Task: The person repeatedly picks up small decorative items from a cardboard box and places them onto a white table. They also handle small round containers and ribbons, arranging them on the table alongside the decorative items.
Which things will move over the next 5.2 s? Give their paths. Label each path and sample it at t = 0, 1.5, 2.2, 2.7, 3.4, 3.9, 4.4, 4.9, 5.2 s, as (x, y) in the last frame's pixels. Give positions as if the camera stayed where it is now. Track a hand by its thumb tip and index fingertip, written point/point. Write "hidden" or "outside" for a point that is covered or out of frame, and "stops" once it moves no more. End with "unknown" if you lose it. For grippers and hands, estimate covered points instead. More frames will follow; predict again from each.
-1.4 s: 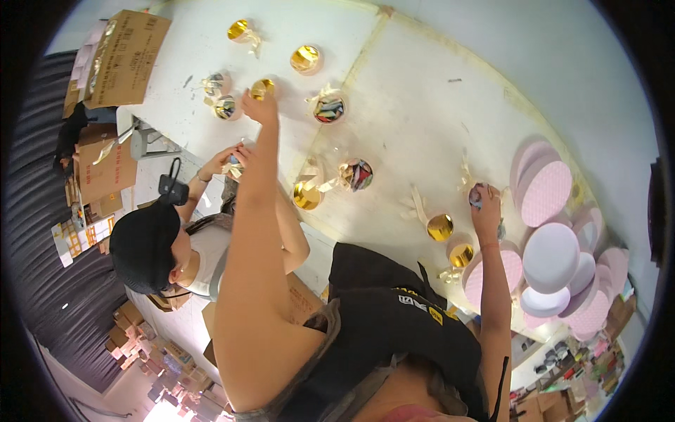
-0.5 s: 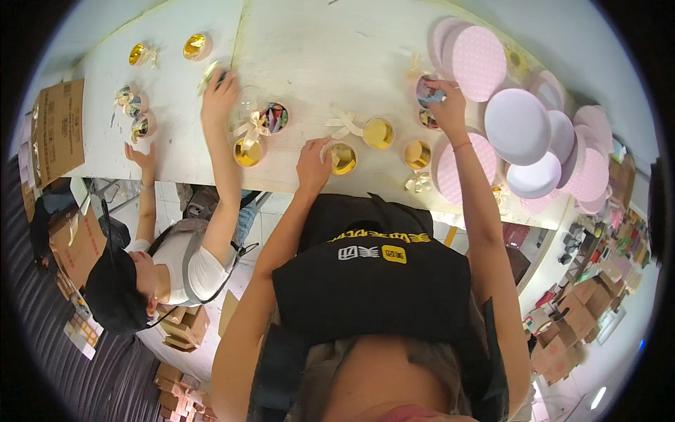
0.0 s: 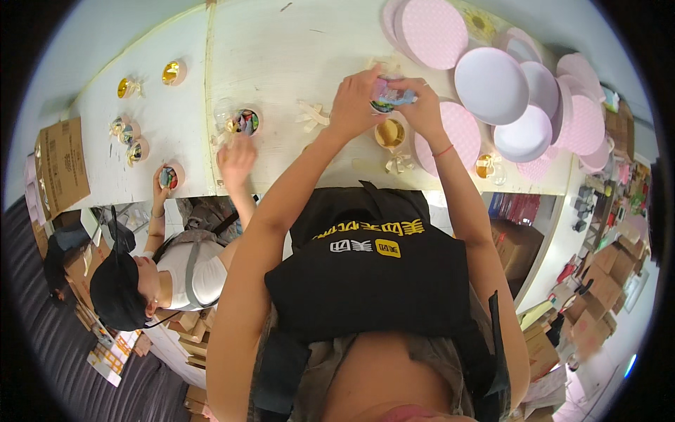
round gold-lined gift box with ribbon: (382, 98) (348, 88) stops
bunch of colorful candy packets: (393, 96) (356, 152) (338, 156) (338, 158) (332, 161) (336, 157) (334, 160) (336, 158) (336, 155)
left hand: (385, 115)/(376, 66) (326, 164)/(320, 157) (322, 154)/(317, 154) (320, 153)/(314, 155) (324, 156)/(318, 156) (326, 163)/(324, 156) (335, 168)/(329, 150) (335, 163)/(332, 148) (334, 160)/(331, 144)
right hand: (393, 103)/(389, 85) (364, 151)/(361, 142) (343, 163)/(344, 155) (345, 169)/(342, 159) (334, 170)/(335, 157) (336, 161)/(337, 146) (337, 163)/(338, 150) (341, 122)/(344, 115) (362, 148)/(361, 145)

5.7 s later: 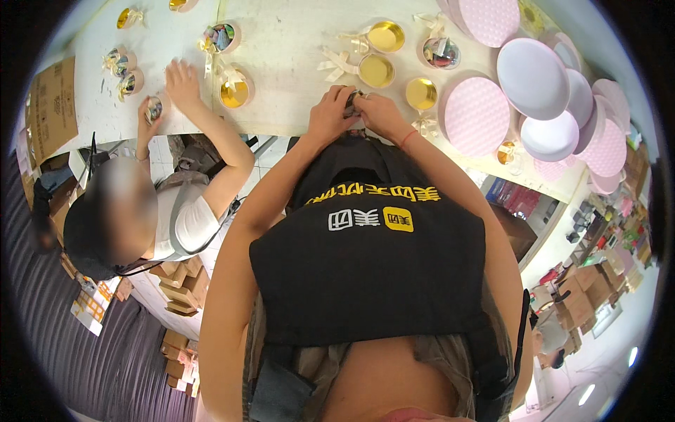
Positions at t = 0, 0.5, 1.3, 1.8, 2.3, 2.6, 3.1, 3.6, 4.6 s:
round gold-lined gift box with ribbon: (353, 104) (355, 96) (352, 96) (353, 99) (350, 98) (354, 98) (343, 80) (341, 78) (339, 75)
bunch of colorful candy packets: (353, 103) (356, 94) (352, 95) (354, 99) (352, 99) (356, 98) (345, 79) (341, 77) (339, 74)
small green candy packet: (340, 132) (340, 132) (340, 132) (340, 132) (340, 132) (340, 132) (340, 132) (362, 120) hidden
left hand: (355, 113)/(353, 89) (358, 102)/(355, 81) (354, 107)/(354, 82) (358, 110)/(351, 85) (355, 108)/(347, 86) (360, 109)/(350, 85) (349, 89)/(341, 69) (345, 88)/(339, 66) (343, 82)/(336, 63)
right hand: (360, 112)/(359, 107) (360, 134)/(356, 121) (362, 107)/(358, 103) (496, 148)/(513, 146) (510, 158)/(526, 165) (372, 84)/(389, 53) (343, 125)/(343, 117) (347, 124)/(350, 113) (344, 94)/(350, 89)

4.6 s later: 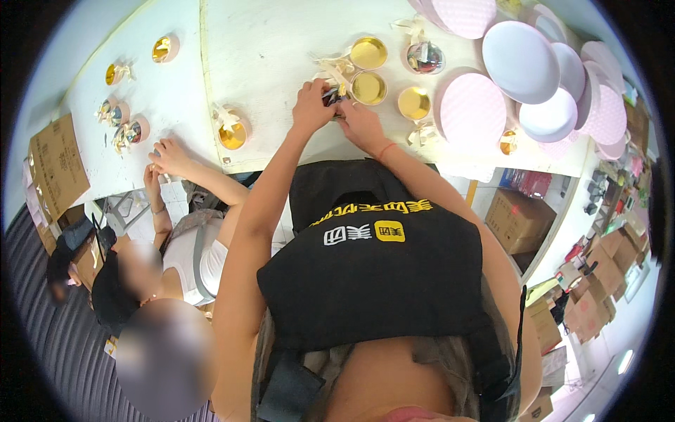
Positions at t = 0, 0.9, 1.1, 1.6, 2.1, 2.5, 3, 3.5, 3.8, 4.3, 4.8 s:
round gold-lined gift box with ribbon: (332, 99) (241, 90) (237, 94) stops
bunch of colorful candy packets: (332, 98) (242, 89) (237, 93) stops
round gold-lined gift box with ribbon: (424, 57) (424, 57) (424, 57) (424, 64) (424, 64) (428, 69) (419, 91) (413, 62) stops
bunch of colorful candy packets: (425, 57) (425, 57) (425, 57) (423, 61) (430, 64) (433, 69) (441, 94) (453, 84) (421, 117) (401, 146) (392, 148)
round gold-lined gift box with ribbon: (164, 49) (164, 49) (164, 49) (167, 50) (190, 30) (239, 71) (313, 141) stops
left hand: (337, 105)/(326, 88) (263, 90)/(240, 73) (275, 93)/(259, 78) (185, 59)/(165, 59) (209, 43)/(198, 46) (341, 125)/(339, 92) (423, 114)/(424, 66) (420, 87)/(420, 44) (410, 97)/(412, 95) (395, 117)/(405, 116) (389, 124)/(398, 128)
right hand: (340, 117)/(345, 112) (441, 70)/(464, 47) (425, 71)/(449, 39) (419, 67)/(426, 49) (432, 71)/(433, 58) (433, 76)/(434, 62) (439, 100)/(443, 84) (459, 96)/(458, 81) (418, 124)/(417, 107) (389, 170)/(392, 125) (379, 148)/(373, 124)

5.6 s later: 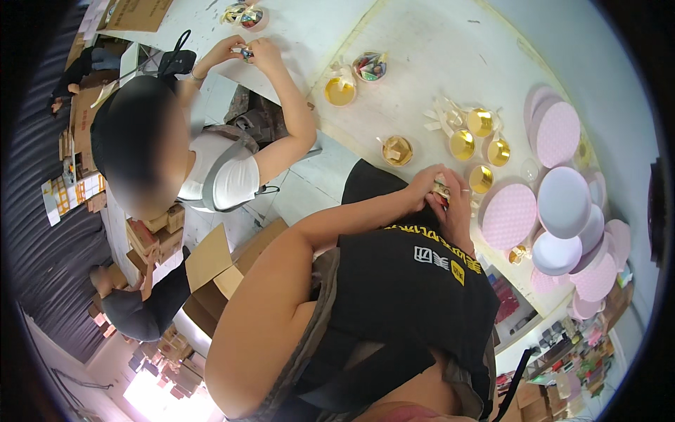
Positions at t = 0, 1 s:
left hand: (441, 165)/(450, 174) (392, 153)/(390, 148)
right hand: (431, 194)/(442, 171) (437, 175)/(436, 167)

